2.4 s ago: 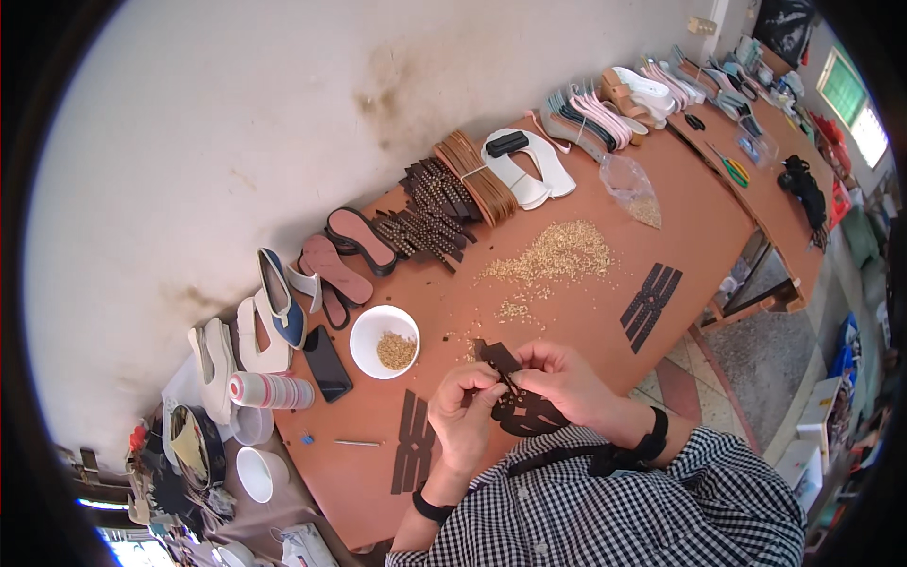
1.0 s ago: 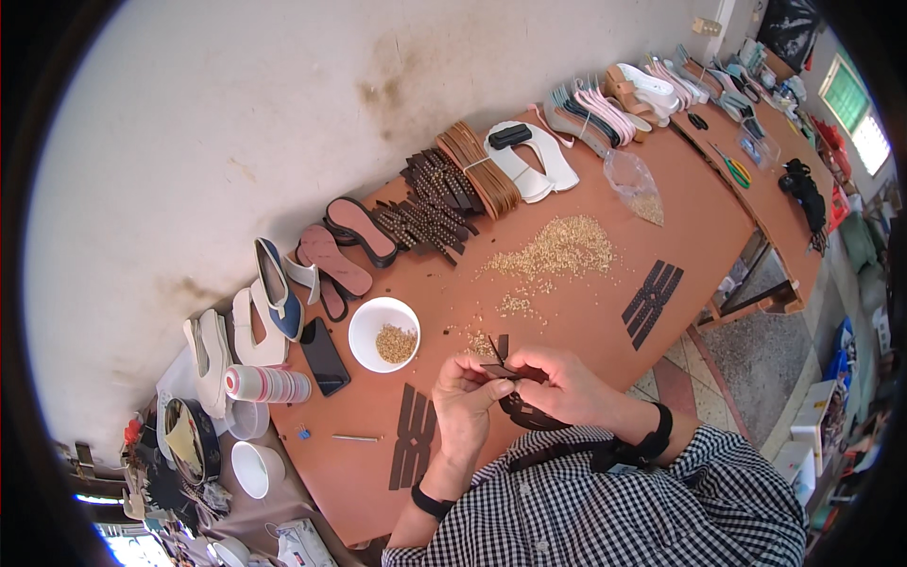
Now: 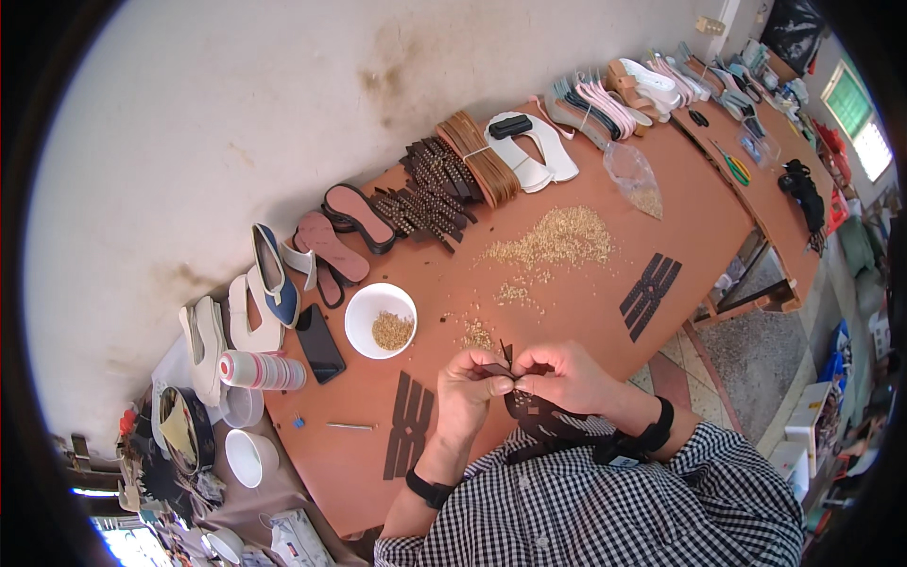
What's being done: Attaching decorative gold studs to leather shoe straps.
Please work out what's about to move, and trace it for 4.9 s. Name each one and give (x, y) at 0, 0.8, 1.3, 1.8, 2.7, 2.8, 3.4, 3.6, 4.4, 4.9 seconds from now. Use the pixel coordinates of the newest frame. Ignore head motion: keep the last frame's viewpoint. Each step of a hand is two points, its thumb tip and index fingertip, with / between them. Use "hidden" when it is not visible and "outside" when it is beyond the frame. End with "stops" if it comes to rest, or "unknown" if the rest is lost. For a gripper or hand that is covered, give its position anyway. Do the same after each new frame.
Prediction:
dark brown slotted leather strap with gold studs: (527, 403) (561, 374) (562, 377) (534, 382) (512, 389) (512, 389) (513, 397) (510, 393) (506, 395) (508, 405)
left hand: (510, 381)/(496, 363) (457, 373)/(452, 365) (473, 378)/(468, 376) (468, 368)/(464, 363) (511, 373)/(503, 365) (511, 372)/(503, 363) (505, 374)/(498, 366) (505, 370)/(498, 364) (501, 372)/(489, 353) (502, 377)/(495, 366)
right hand: (523, 382)/(515, 379) (564, 334)/(553, 332) (567, 337)/(555, 334) (531, 354)/(521, 350) (515, 374)/(505, 362) (516, 374)/(506, 362) (517, 372)/(507, 362) (513, 369)/(508, 360) (516, 374)/(512, 365) (516, 380)/(513, 375)

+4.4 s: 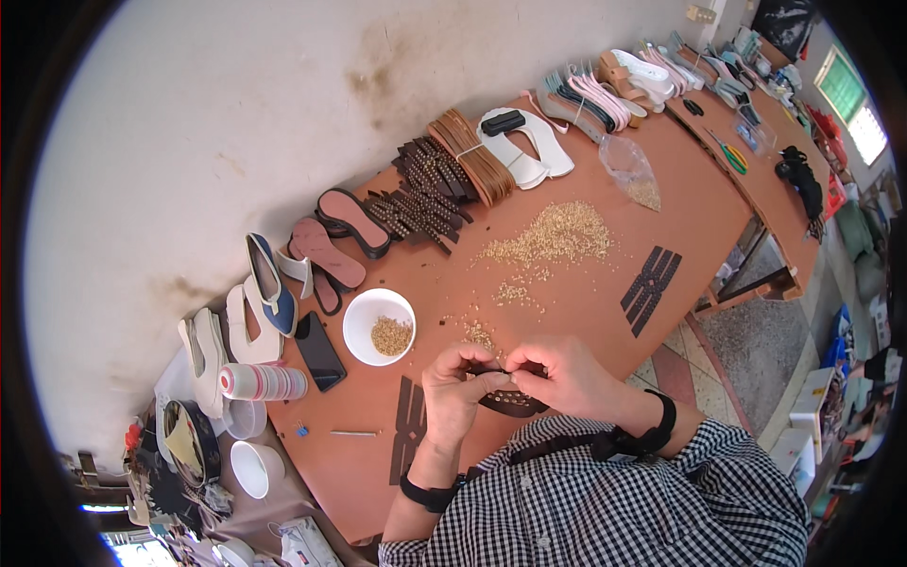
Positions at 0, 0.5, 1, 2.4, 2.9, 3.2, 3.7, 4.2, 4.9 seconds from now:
dark brown slotted leather strap with gold studs: (509, 398) (511, 409) (500, 335) (592, 305) (556, 306) (549, 315) (549, 320) (551, 319) (551, 329)
left hand: (502, 375)/(490, 357) (504, 380)/(497, 369) (480, 335)/(477, 330) (480, 371)/(474, 374) (475, 363)/(474, 359) (503, 376)/(493, 373) (513, 377)/(504, 371) (509, 373)/(495, 368) (511, 383)/(487, 384)
right hand: (518, 377)/(513, 368) (518, 384)/(514, 379) (542, 339)/(533, 355) (581, 317)/(579, 310) (540, 337)/(534, 331) (530, 352)/(526, 336) (527, 362)/(522, 348) (527, 362)/(522, 350) (532, 382)/(523, 366)

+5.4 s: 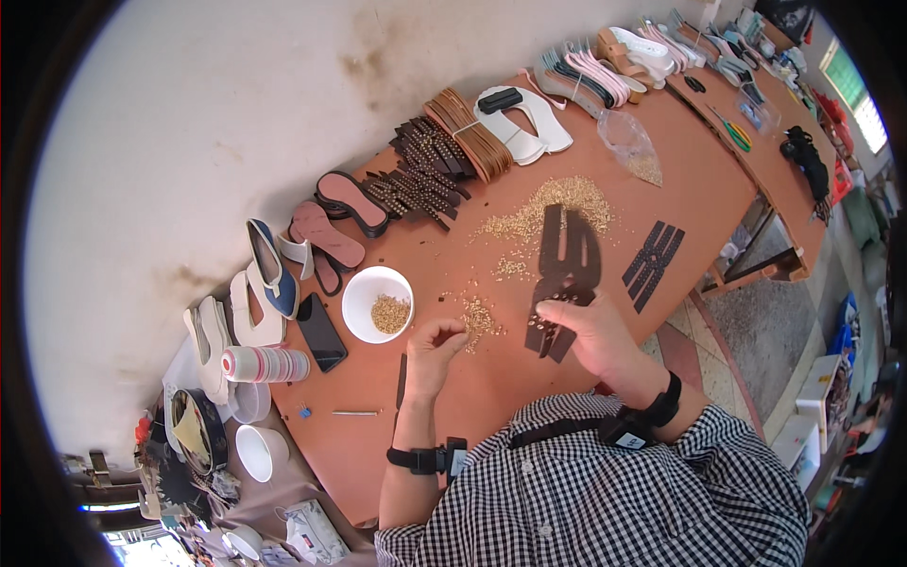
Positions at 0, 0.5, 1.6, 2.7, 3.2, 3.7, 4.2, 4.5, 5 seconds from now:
dark brown slotted leather strap with gold studs: (564, 282) (584, 284) (571, 291) (555, 295) (550, 302) (541, 300) (506, 332) (484, 330) (456, 330)
left hand: (464, 339)/(461, 328) (468, 353)/(463, 350) (466, 357)/(462, 353) (518, 353)/(508, 349) (513, 355)/(504, 351) (514, 344)/(503, 344) (511, 345)/(492, 347) (495, 340)/(473, 346) (460, 360)/(436, 368)
right hand: (547, 302)/(545, 291) (573, 295)/(571, 281) (567, 291)/(567, 284) (537, 332)/(529, 321) (534, 344)/(526, 333) (530, 342)/(523, 325) (518, 343)/(501, 314) (500, 348)/(478, 314) (473, 356)/(456, 332)

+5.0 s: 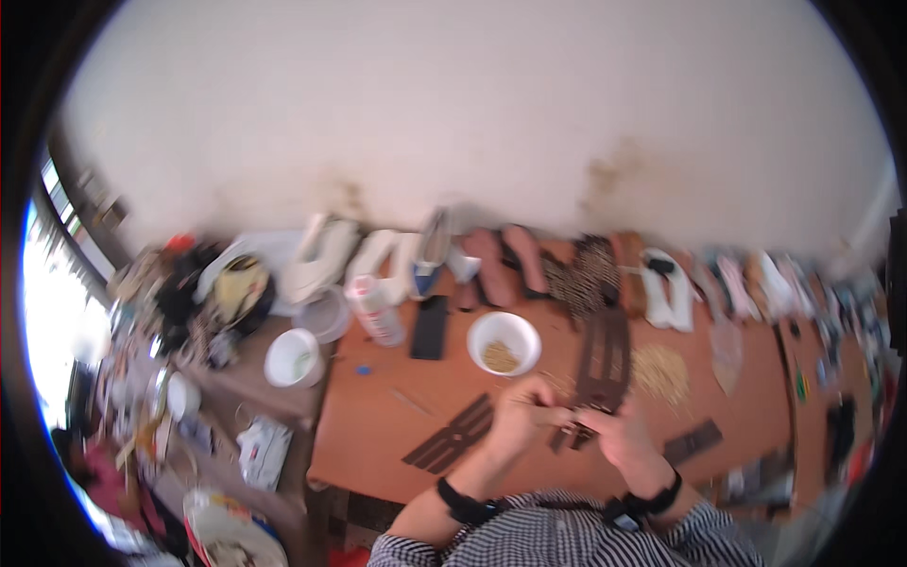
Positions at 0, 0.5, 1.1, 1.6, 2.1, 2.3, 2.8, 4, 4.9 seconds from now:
dark brown slotted leather strap with gold studs: (599, 386) (632, 406) (603, 450) stops
left hand: (566, 412)/(549, 406) (590, 417)/(592, 409) (579, 445)/(573, 438) (569, 435)/(570, 429) (577, 442)/(578, 431) (579, 437)/(579, 428) (568, 412)/(567, 407) (554, 461)/(555, 454) (548, 455)/(547, 446)
right hand: (583, 413)/(583, 391) (609, 417)/(598, 421) (612, 460)/(607, 459) (655, 528)/(653, 526) (673, 524)/(669, 522) (675, 491)/(670, 490) (646, 494)/(639, 501) (539, 538)/(532, 539) (520, 520)/(508, 512)

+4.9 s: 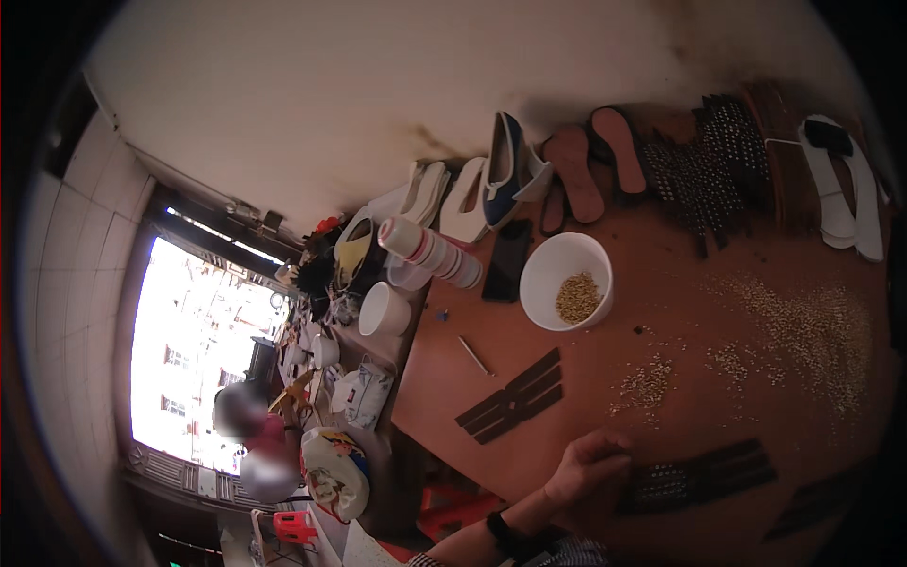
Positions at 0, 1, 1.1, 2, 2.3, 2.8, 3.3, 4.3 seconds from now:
dark brown slotted leather strap with gold studs: (694, 478) (694, 478) (694, 478) (723, 485) (753, 457) (731, 464) (756, 401) (758, 417)
left hand: (623, 459)/(628, 445) (652, 465)/(643, 450) (654, 461)/(645, 448) (661, 492)/(673, 474) (627, 425)/(631, 415) (656, 404)/(647, 395) (672, 395)/(665, 397) (709, 435)/(709, 433)
right hand: (606, 515)/(605, 498) outside/(682, 563) outside/(683, 563) (729, 485)/(732, 470) (749, 461)/(751, 448) (726, 477)/(728, 461) (743, 419)/(746, 403) (730, 434)/(733, 425)

